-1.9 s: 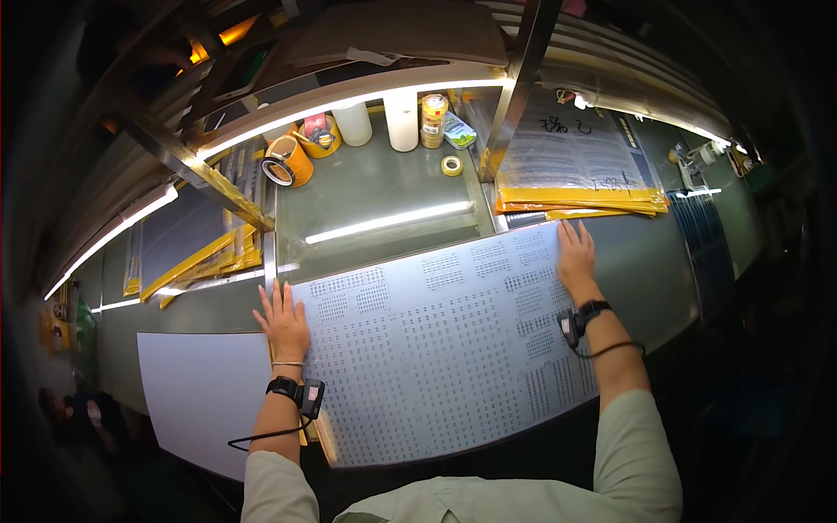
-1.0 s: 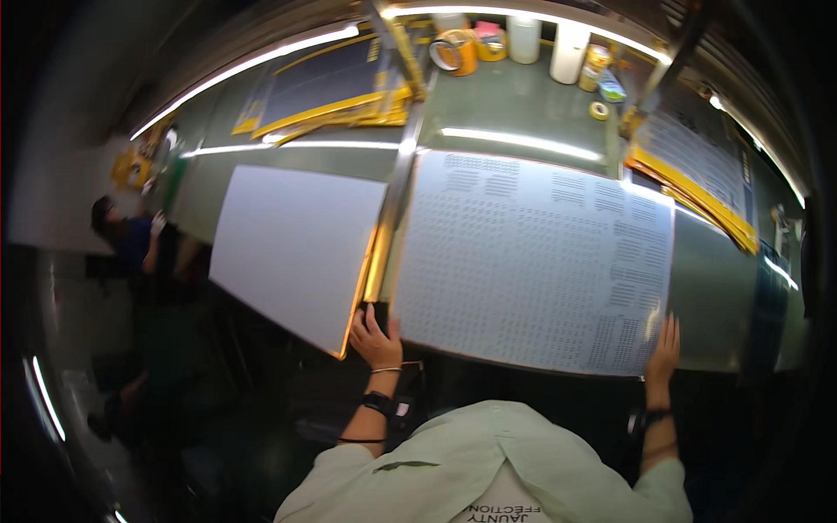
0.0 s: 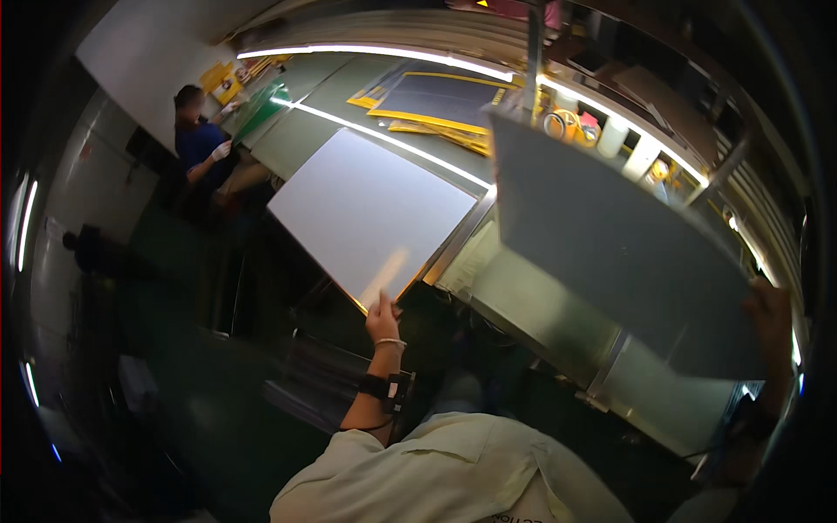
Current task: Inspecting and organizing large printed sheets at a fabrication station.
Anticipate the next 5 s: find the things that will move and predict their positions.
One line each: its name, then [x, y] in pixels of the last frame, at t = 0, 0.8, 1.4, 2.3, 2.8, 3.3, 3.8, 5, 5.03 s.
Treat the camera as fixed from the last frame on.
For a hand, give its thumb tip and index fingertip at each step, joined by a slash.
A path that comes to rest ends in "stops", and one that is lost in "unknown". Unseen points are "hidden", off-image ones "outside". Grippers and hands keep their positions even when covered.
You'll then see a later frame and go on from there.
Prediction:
large white panel with printed pattern overlay: [615, 255] [559, 303] stops
large plain white panel: [370, 216] [381, 227] [350, 167] [391, 215] [379, 210] [370, 225] [386, 204] [404, 202] [404, 202]
clear printed film sheet: hidden hidden [328, 173] [403, 119] [411, 42] [381, 131] [428, 185] [572, 350] [569, 346]
left hand: [382, 291]/[395, 303] [375, 312]/[380, 321] [304, 231]/[341, 203] [374, 258]/[376, 261] [343, 253]/[343, 255] [348, 262]/[342, 267] [344, 231]/[350, 241] [456, 231]/[448, 237] [460, 221]/[453, 227]
right hand: [748, 307]/[750, 290] [498, 233]/[486, 243] [445, 192]/[425, 188] [445, 135]/[440, 132] outside [453, 71]/[447, 66] [581, 143]/[558, 122] [586, 457]/[582, 459] [590, 456]/[587, 458]

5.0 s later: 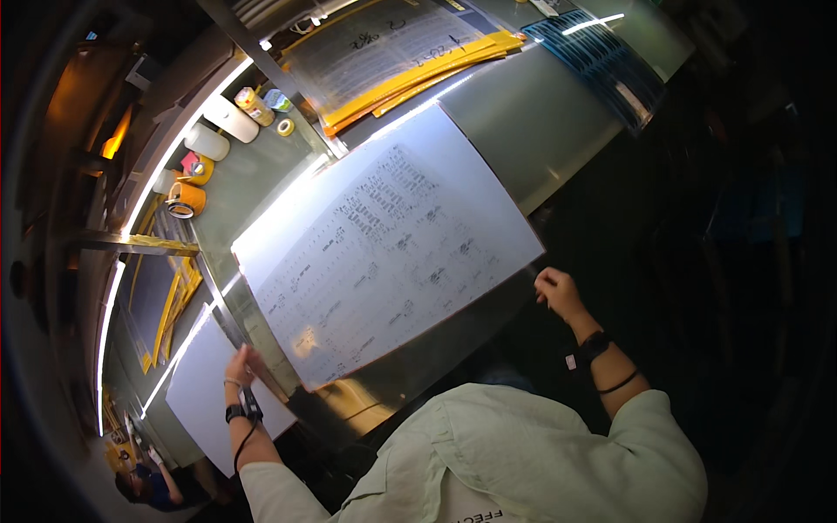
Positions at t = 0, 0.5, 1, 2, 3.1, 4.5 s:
large white panel with printed pattern overlay: [383, 246] [383, 246] [383, 246] [383, 246] [383, 246] [401, 245]
clear printed film sheet: [390, 281] [396, 254] [394, 251] [399, 248] [391, 255] [393, 245]
left hand: [245, 347]/[250, 353] [212, 286]/[217, 284] [216, 281]/[220, 281] [220, 283]/[223, 283] [267, 263]/[261, 246] [316, 332]/[287, 329]
right hand: [537, 279]/[537, 284] [550, 251]/[555, 254] [549, 255]/[553, 256] [551, 256]/[555, 259] [579, 243]/[583, 245] [575, 249]/[569, 229]

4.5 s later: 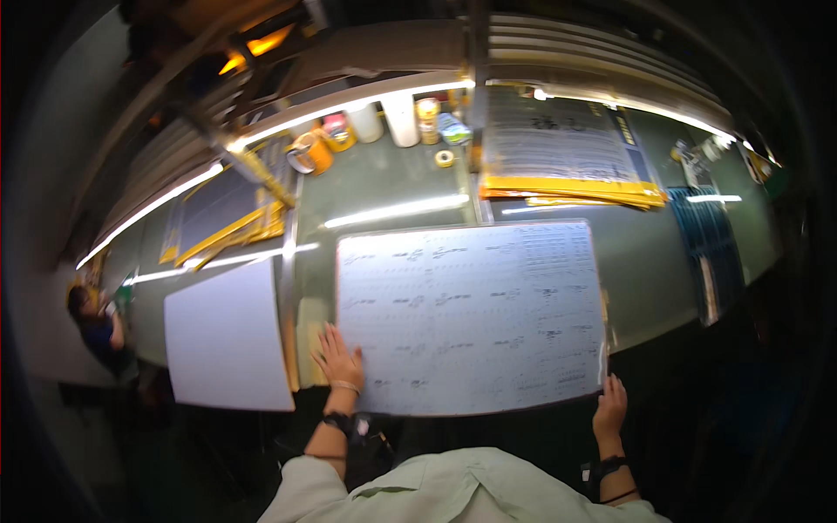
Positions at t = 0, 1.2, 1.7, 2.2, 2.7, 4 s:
large white panel with printed pattern overlay: [473, 318] [336, 85] [161, 72] hidden hidden hidden
large plain white panel: [229, 340] [229, 340] [225, 336] [211, 515] outside outside
clear printed film sheet: [473, 318] [331, 87] hidden hidden hidden hidden
left hand: [358, 347]/[332, 328] [156, 350]/[154, 333] [250, 371]/[260, 369] outside outside [336, 511]/[330, 511]
right hand: [605, 397]/[610, 379] [610, 261]/[607, 233] [190, 92]/[180, 94] [323, 297]/[323, 290] [363, 324]/[338, 309] [365, 318]/[344, 301]

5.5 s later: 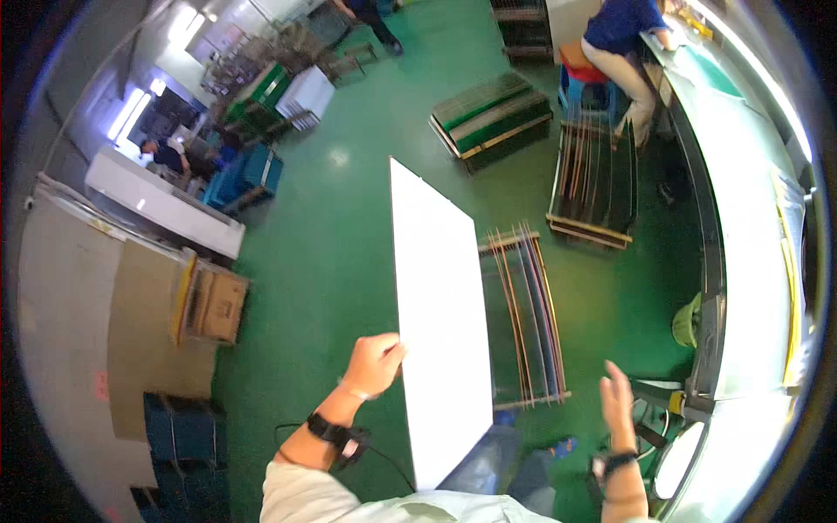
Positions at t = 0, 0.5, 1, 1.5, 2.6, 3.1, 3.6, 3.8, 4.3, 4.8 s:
large plain white panel: [442, 320] [472, 283] [730, 330] [712, 472] [703, 466] [694, 472] [694, 472] [694, 472] [689, 474] [685, 480]
left hand: [405, 339]/[395, 351] [351, 338]/[349, 352] [623, 381]/[628, 371] [662, 495]/[648, 491] [671, 435]/[662, 434] [650, 422]/[644, 418] [477, 415]/[473, 420] [532, 365]/[530, 370] [692, 342]/[678, 344] [689, 377]/[675, 380]
right hand: [621, 387]/[627, 371] [599, 359]/[574, 355] unknown

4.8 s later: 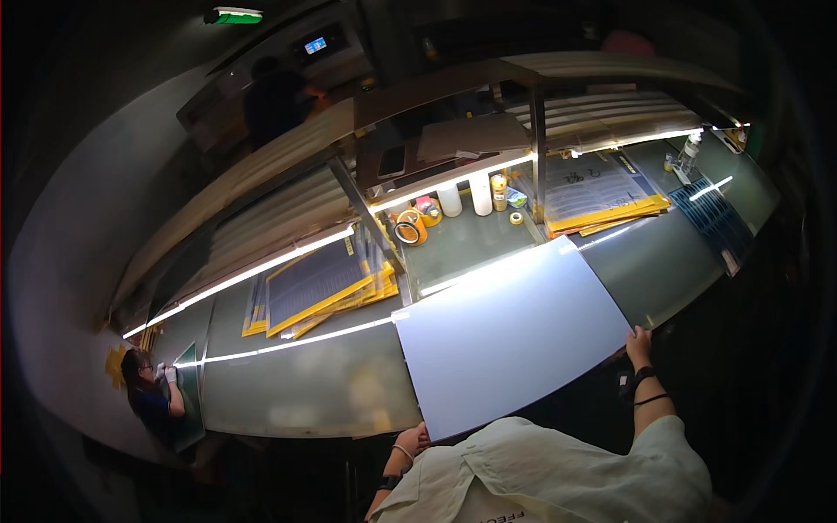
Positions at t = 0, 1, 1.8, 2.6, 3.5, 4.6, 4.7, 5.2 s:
large white panel with printed pattern overlay: hidden hidden hidden hidden hidden [270, 286] [289, 313] [314, 417]
large plain white panel: [510, 337] [506, 336] [504, 335] [460, 347] stops
left hand: [423, 422]/[430, 431] [392, 436]/[374, 423] [404, 439]/[380, 422] [411, 433]/[386, 419] [414, 436]/[391, 422] [304, 433]/[321, 413] [278, 425]/[298, 398] [347, 445]/[346, 438]
right hand: [628, 334]/[634, 328] [625, 353]/[633, 345] [607, 354]/[609, 352] [553, 347]/[550, 340] [470, 326]/[465, 320] [344, 296]/[322, 298] [371, 314]/[351, 321] [403, 445]/[381, 429]

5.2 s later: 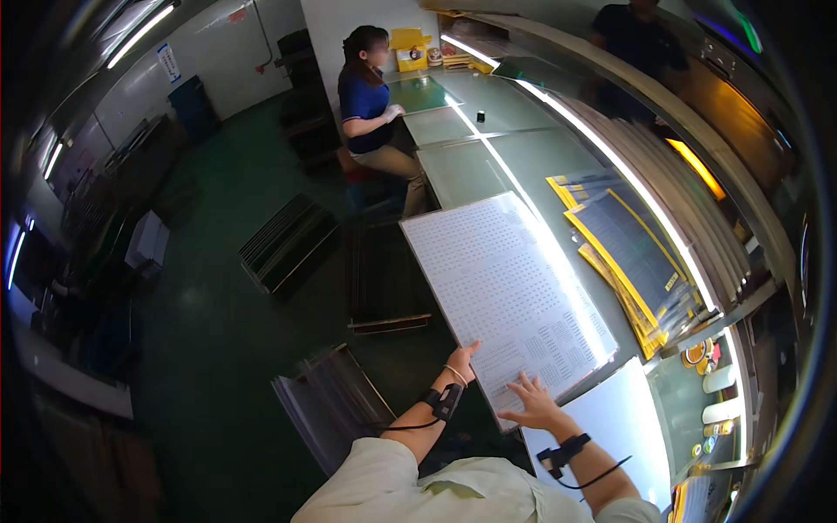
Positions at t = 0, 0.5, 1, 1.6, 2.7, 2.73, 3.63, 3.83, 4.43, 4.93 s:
large white panel with printed pattern overlay: [507, 301] [509, 300] [502, 310] [559, 277] [511, 306] [510, 307] [523, 310] [529, 309] [514, 308] [520, 298]
clear printed film sheet: hidden hidden hidden [559, 277] [511, 306] [510, 307] [523, 310] [529, 309] [515, 307] [505, 307]
left hand: [480, 340]/[485, 334] [453, 332]/[460, 333] [447, 332]/[453, 331] [445, 309]/[474, 313] [463, 307]/[477, 318] [464, 309]/[476, 322] [472, 316]/[477, 324] [477, 312]/[483, 324] [470, 328]/[466, 322] [467, 322]/[464, 322]
right hand: [504, 415]/[515, 383] [464, 407]/[480, 378] [463, 433]/[468, 400] [681, 309]/[674, 301] [500, 431]/[499, 414] [501, 431]/[500, 417] [503, 428]/[504, 409] [502, 431]/[505, 417] [603, 366]/[614, 362] [551, 412]/[553, 407]

